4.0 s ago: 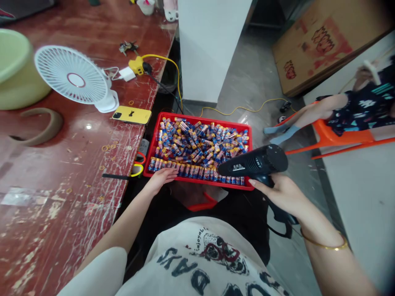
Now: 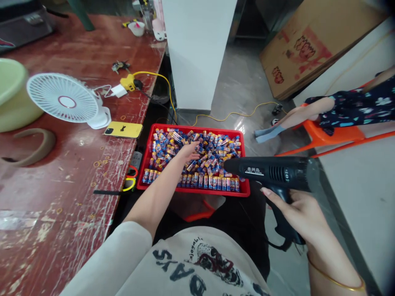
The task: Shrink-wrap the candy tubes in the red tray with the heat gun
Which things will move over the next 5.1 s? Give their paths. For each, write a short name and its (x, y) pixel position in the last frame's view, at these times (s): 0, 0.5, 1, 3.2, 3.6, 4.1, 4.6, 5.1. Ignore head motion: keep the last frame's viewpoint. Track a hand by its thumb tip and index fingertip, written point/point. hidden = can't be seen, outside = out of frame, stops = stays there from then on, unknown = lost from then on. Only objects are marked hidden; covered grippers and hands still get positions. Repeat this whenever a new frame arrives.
black heat gun: (278, 176) (343, 187) (321, 192) (322, 173) (303, 172) (355, 214) (327, 193) (282, 194)
left hand: (200, 143)/(198, 145) (210, 181)/(206, 180) unknown
right hand: (264, 191)/(280, 206) (325, 197)/(320, 203) (307, 207)/(303, 208) (309, 189)/(306, 197) (290, 186)/(293, 193) (333, 224)/(331, 231) (302, 206)/(303, 210) (273, 211)/(287, 226)

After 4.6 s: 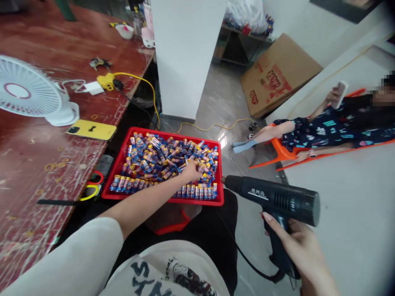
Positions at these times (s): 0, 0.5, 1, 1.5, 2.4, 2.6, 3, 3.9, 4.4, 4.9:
black heat gun: (279, 202) (246, 203) (209, 194) (219, 198) (218, 176) (206, 160) (194, 164) (218, 187) (200, 189) (221, 182)
left hand: (203, 179)/(201, 169) (144, 178)/(143, 172) (116, 194)/(116, 190) (142, 188)/(124, 178) (144, 158)/(142, 151) (123, 185)/(123, 177) (125, 187)/(117, 177) (130, 175)/(127, 167) unknown
right hand: (260, 215)/(262, 218) (237, 221)/(249, 234) (202, 211)/(211, 215) (208, 215)/(220, 223) (204, 190)/(212, 197) (193, 176)/(202, 184) (181, 177)/(190, 179) (204, 200)/(210, 206) (194, 203)/(195, 203) (219, 197)/(223, 197)

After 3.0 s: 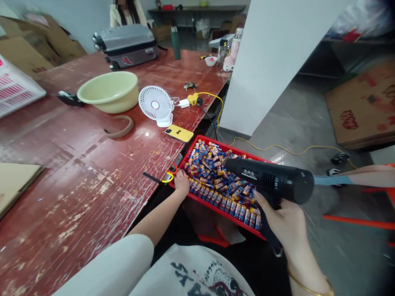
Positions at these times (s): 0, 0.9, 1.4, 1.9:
black heat gun: (273, 182) (295, 219) (272, 212) (301, 215)
left hand: (186, 179)/(182, 170) (193, 171)/(192, 164) unknown
right hand: (257, 191)/(261, 196) (273, 226)/(277, 237) (265, 224)/(262, 225) (298, 232)/(300, 235)

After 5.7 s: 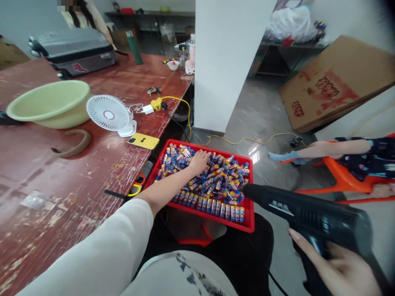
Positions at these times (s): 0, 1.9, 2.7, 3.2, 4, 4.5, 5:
black heat gun: (312, 220) (272, 205) (235, 201) (279, 214) (189, 179) (192, 177) (167, 172)
left hand: (208, 163)/(211, 154) (199, 199)/(184, 190) (172, 212)/(172, 208) (188, 212)/(188, 210) (151, 199)/(152, 194) (178, 215)/(180, 208) (136, 235)/(144, 232)
right hand: (294, 241)/(303, 250) (259, 223)/(273, 238) (229, 218)/(242, 223) (263, 233)/(283, 255) (185, 200)/(193, 190) (185, 195)/(192, 186) (164, 191)/(174, 181)

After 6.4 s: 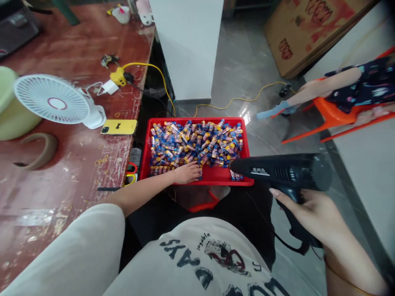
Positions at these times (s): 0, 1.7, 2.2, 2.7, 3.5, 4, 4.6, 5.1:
black heat gun: (287, 174) (272, 169) (260, 167) (248, 165) (188, 155) (179, 155) (200, 154) (233, 160)
left hand: (196, 180)/(199, 180) (173, 178)/(173, 175) (170, 169)/(154, 167) (185, 167)/(176, 166) (144, 195)/(146, 191) (137, 201)/(140, 195) (161, 187)/(165, 182) (156, 169)/(158, 167)
right hand: (273, 193)/(290, 209) (263, 185)/(269, 191) unknown

